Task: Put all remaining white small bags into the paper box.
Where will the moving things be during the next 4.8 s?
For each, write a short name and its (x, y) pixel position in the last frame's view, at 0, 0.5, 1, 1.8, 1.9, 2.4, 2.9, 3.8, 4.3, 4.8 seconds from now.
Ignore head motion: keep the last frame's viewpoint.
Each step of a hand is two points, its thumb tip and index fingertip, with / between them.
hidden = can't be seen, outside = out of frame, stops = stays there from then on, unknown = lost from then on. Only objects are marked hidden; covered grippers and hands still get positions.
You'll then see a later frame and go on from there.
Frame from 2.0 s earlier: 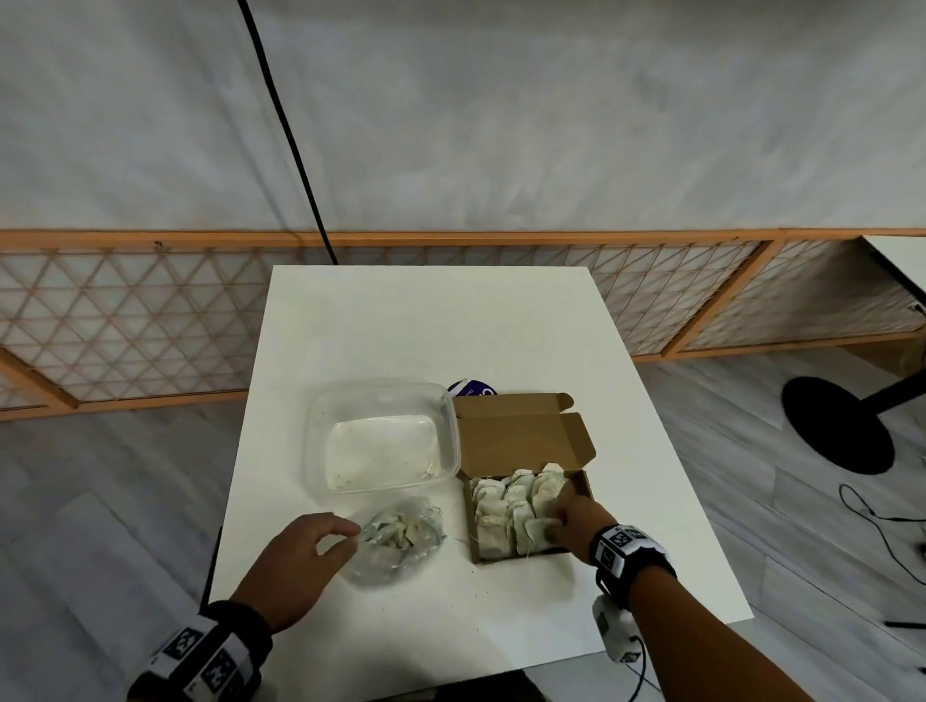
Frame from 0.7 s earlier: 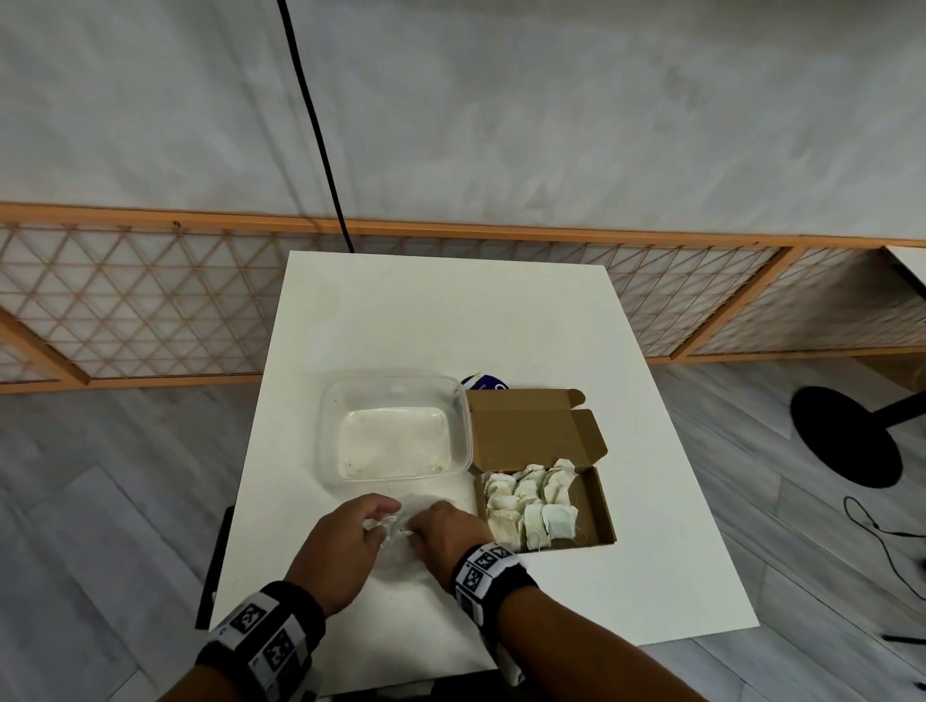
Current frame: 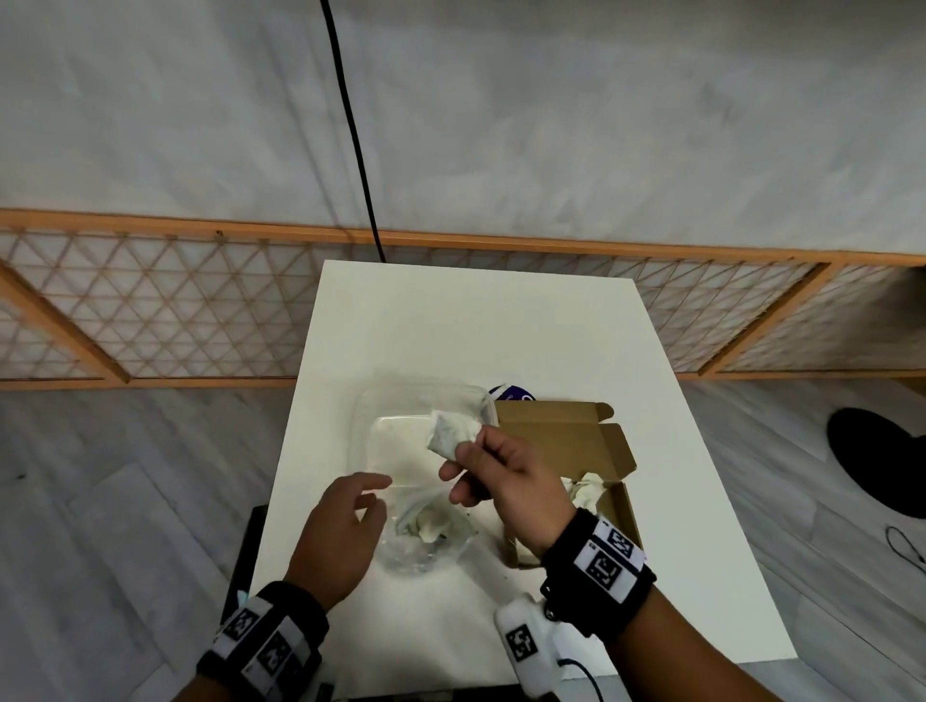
clear plastic bag: (425, 533) (425, 533) (425, 533) (425, 533) (425, 533) (425, 533) (425, 533) (446, 529) (442, 529) (427, 520)
small white bag: (450, 436) (425, 434) (354, 469) (405, 478) (407, 470) (418, 458) (436, 463) (581, 533) stops
small white bag: hidden hidden (427, 527) (439, 459) (437, 450) (430, 433) (446, 465) (581, 537) hidden hidden
left hand: (379, 501)/(392, 482) (427, 436)/(431, 438) (354, 472)/(373, 462) (414, 485)/(422, 481) (417, 464)/(420, 466) (416, 457)/(426, 453) (439, 461)/(434, 409) (417, 535)/(423, 528) (406, 538)/(420, 519) (400, 547)/(421, 521)
right hand: (461, 448)/(463, 472) (445, 449)/(445, 479) (437, 536)/(423, 511) (444, 450)/(447, 475) (454, 433)/(438, 469) (446, 448)/(445, 454) (440, 499)/(448, 487) (594, 549)/(594, 537) (486, 518)/(476, 520) (449, 528)/(446, 519)

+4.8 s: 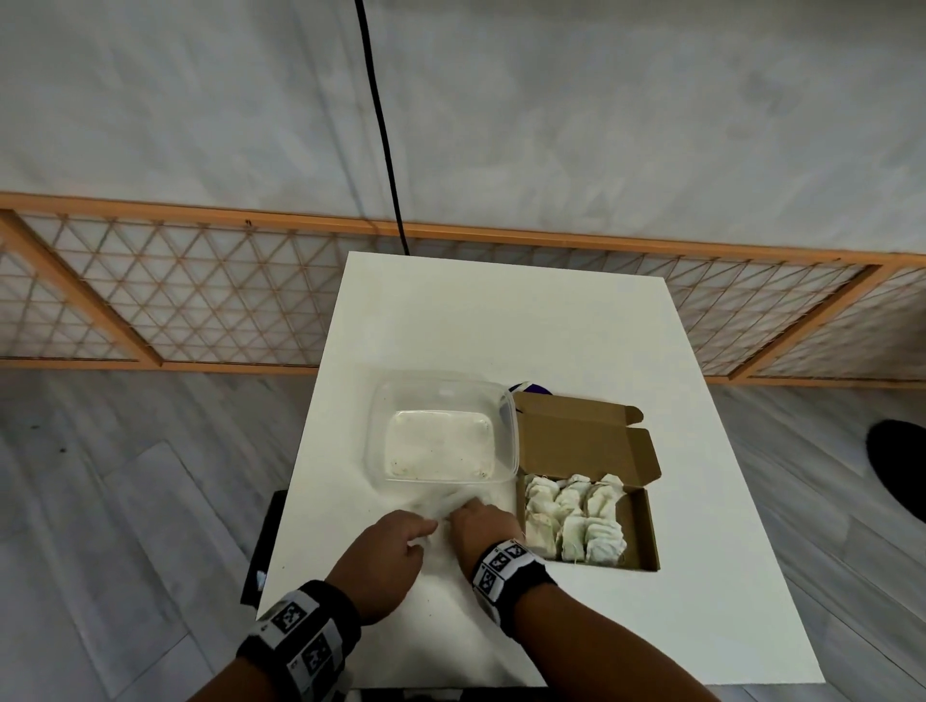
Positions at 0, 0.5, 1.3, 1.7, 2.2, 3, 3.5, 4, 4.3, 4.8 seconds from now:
small white bag: hidden (463, 482) (440, 480) (440, 472) (386, 491) (428, 525) (435, 511) (420, 457) (421, 451) (403, 492)
left hand: (414, 543)/(435, 517) (420, 536)/(424, 508) (423, 468)/(429, 469) (430, 467)/(442, 466) (382, 477)/(388, 467) (443, 490)/(463, 489) (439, 485)/(453, 450) (401, 434)/(424, 441) (389, 426)/(410, 443) (406, 464)/(410, 471)
right hand: (463, 526)/(461, 516) (477, 489)/(484, 501) (466, 488)/(469, 478) (463, 465)/(449, 462) (454, 519)/(462, 523) (489, 452)/(480, 463) (472, 454)/(469, 470) (469, 496)/(444, 466) (458, 479)/(465, 494) (507, 431)/(501, 445)

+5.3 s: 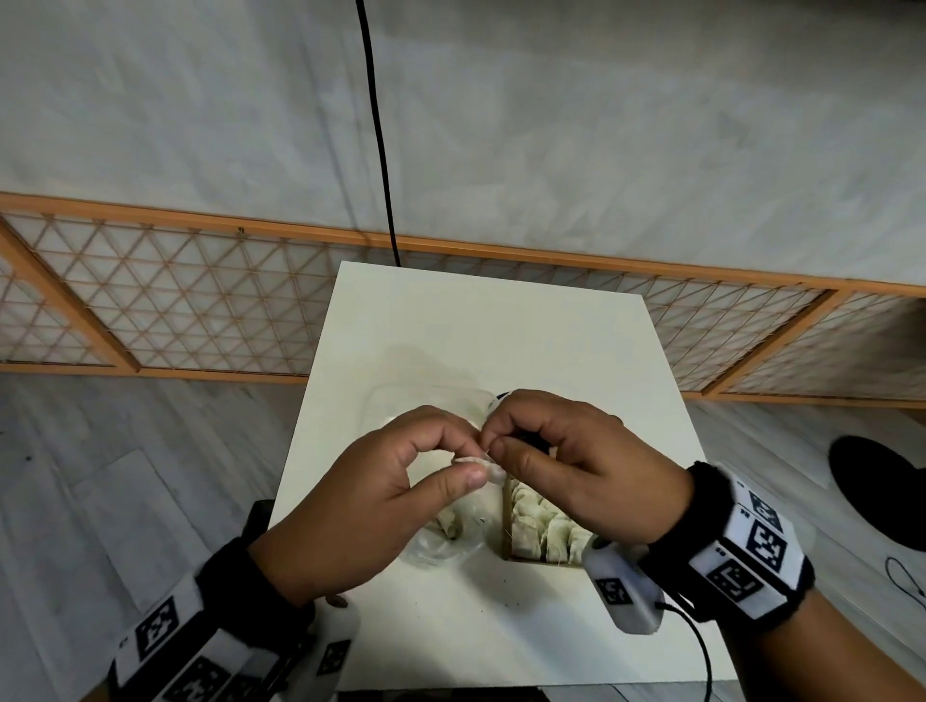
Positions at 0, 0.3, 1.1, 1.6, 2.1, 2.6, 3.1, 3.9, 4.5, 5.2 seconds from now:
small white bag: (479, 468) (478, 465) (485, 471) (626, 513) (587, 541) (581, 539) (582, 546) (582, 546) (582, 546) hidden
left hand: (481, 466)/(484, 467) (478, 466)/(484, 424) (483, 469)/(483, 464) (426, 489)/(427, 492) (404, 513)/(405, 521) (404, 513)/(406, 522) (427, 531)/(432, 533) (426, 533)/(428, 536) (435, 539)/(434, 532) (423, 530)/(424, 533)
right hand: (501, 445)/(490, 457) (493, 428)/(482, 447) (483, 486)/(478, 499) (627, 523)/(630, 539) (588, 547)/(597, 542) (580, 558)/(597, 557) (577, 535)/(590, 518) (602, 554)/(604, 555) (465, 526)/(454, 525) (463, 483)/(466, 498)

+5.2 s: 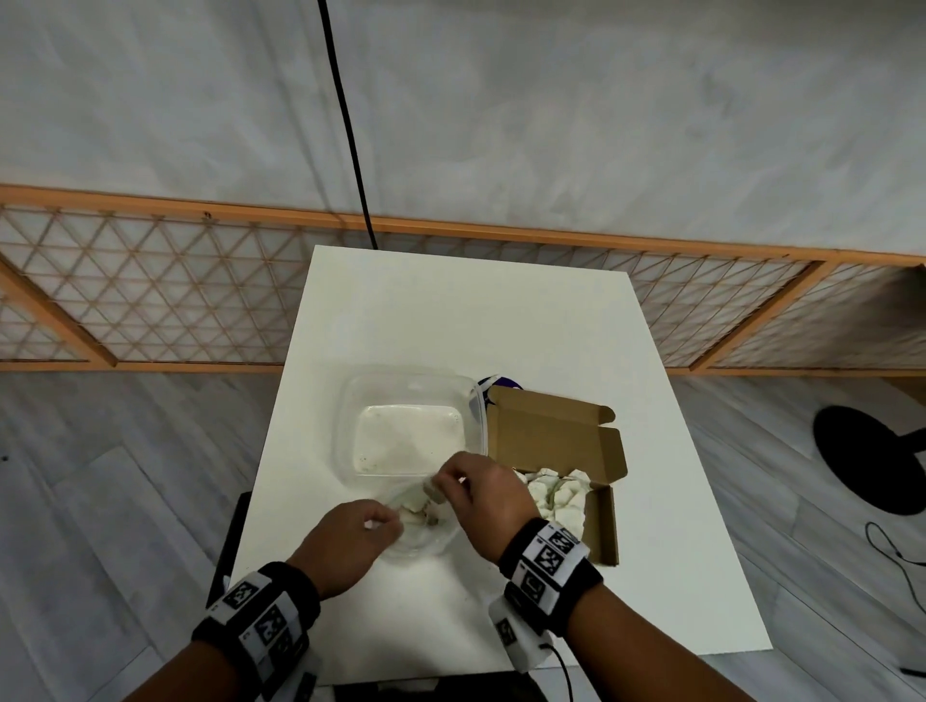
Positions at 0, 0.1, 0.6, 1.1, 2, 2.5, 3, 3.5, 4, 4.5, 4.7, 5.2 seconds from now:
clear plastic bag: (421, 521) (420, 520) (372, 538) (372, 538) (372, 538) (372, 538) (379, 523) (382, 511) (388, 536) stops
small white bag: (434, 491) (440, 477) (437, 445) (422, 465) (400, 447) (340, 430) (328, 463) (326, 454) (359, 468) (394, 450) (392, 450) (402, 472)
small white bag: hidden hidden hidden hidden hidden hidden hidden hidden (412, 450) (433, 459) (422, 470) (453, 397)
left hand: (401, 523)/(402, 525) (399, 525)/(398, 525) (405, 467)/(414, 436) (417, 478)/(416, 436) (394, 452)/(414, 455) (372, 438)/(359, 427) (354, 473)/(352, 458) (354, 455)/(356, 443) (385, 479)/(389, 472) (415, 457)/(419, 449) (412, 457)/(413, 453) (419, 474)/(422, 470)
right hand: (439, 475)/(443, 490) (453, 459)/(454, 475) (452, 432)/(452, 428) (458, 406)/(457, 415) (452, 421)/(446, 423) (418, 503)/(416, 511) (402, 507)/(411, 501) (412, 492)/(422, 499) (431, 425)/(432, 443) (443, 427)/(439, 439) (445, 439)/(443, 445) (479, 393)/(484, 405)

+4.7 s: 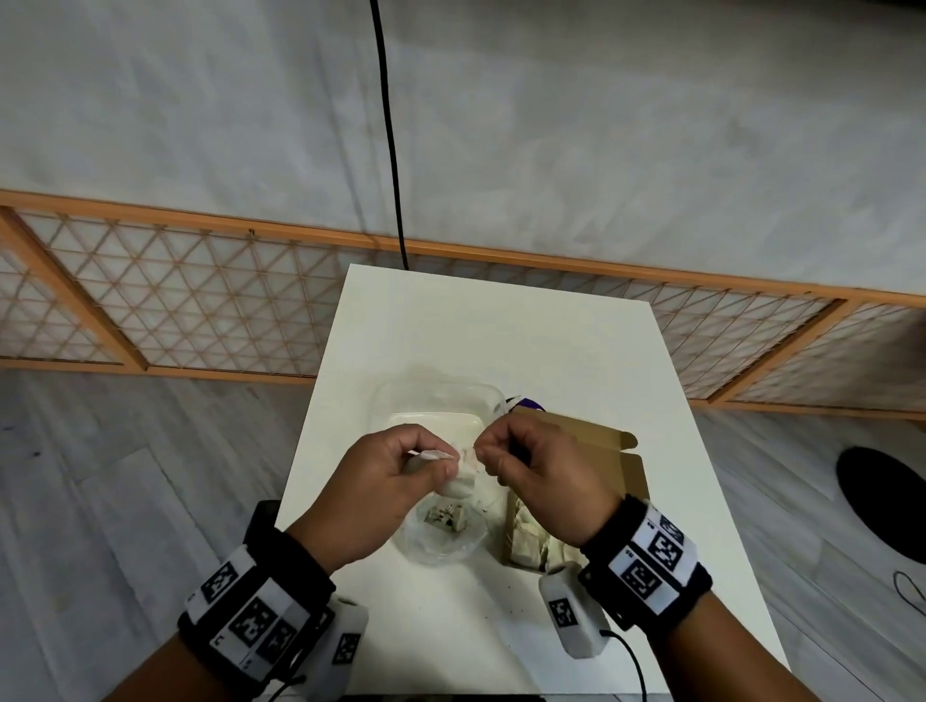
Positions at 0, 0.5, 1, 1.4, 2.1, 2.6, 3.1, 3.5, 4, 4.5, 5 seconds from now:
small white bag: (434, 459) (444, 480) (448, 496) (439, 507) (441, 489) (434, 539) (475, 489) (491, 484) (465, 468) (474, 458) (633, 496)
small white bag: (462, 479) (495, 411) (489, 480) (455, 515) (478, 477) (498, 446) (509, 471) (498, 490) (470, 474) (478, 461) (636, 500)
left hand: (452, 467)/(454, 463) (459, 483)/(464, 479) (447, 486)/(454, 475) (448, 503)/(452, 488) (453, 497)/(458, 487) (466, 557)/(464, 544) (498, 495)/(500, 492) (501, 499)/(497, 472) (480, 475)/(462, 468) (494, 460)/(469, 459) (446, 499)/(439, 494)
right hand: (484, 451)/(483, 457) (520, 408)/(523, 420) (496, 444)/(500, 459) (486, 481)/(471, 436) (486, 449)/(486, 463) (516, 425)/(513, 438) (508, 439)/(507, 457) (530, 406)/(506, 411) (483, 461)/(467, 464) (468, 477)/(458, 489) (626, 498)/(633, 508)

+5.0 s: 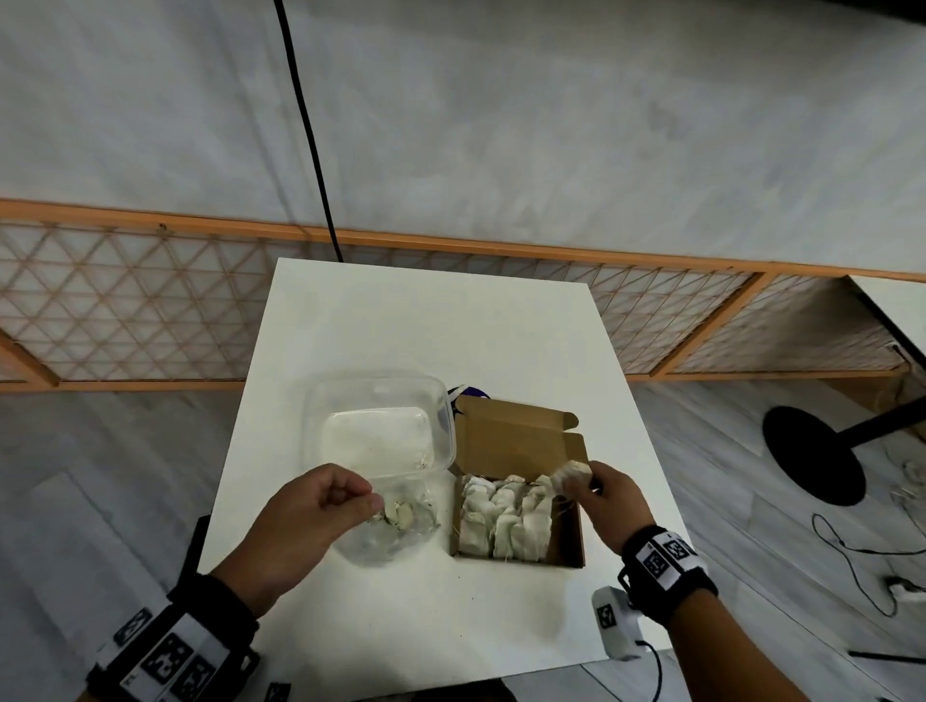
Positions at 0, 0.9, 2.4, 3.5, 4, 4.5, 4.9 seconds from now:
brown paper box: (519, 479) (535, 475) (468, 528) stops
clear plastic bag: (392, 527) (399, 517) (367, 567) (348, 554) stops
small white bag: (570, 476) hidden (553, 543) hidden hidden hidden hidden
small white bag: (573, 479) hidden (555, 544) hidden hidden hidden hidden
small white bag: hidden hidden hidden (399, 478) (363, 475) (357, 476) (343, 467)
left hand: (378, 500)/(371, 495) (366, 536)/(363, 536) (348, 553)/(361, 535) (403, 489)/(402, 460) (370, 468)/(362, 492) (367, 476)/(371, 474) (328, 454)/(341, 455)
right hand: (565, 478)/(571, 487) (577, 493)/(579, 470) (394, 545)/(378, 535) (410, 468)/(406, 467) (365, 494)/(355, 473) (389, 423)/(383, 430) (349, 460)/(343, 464)

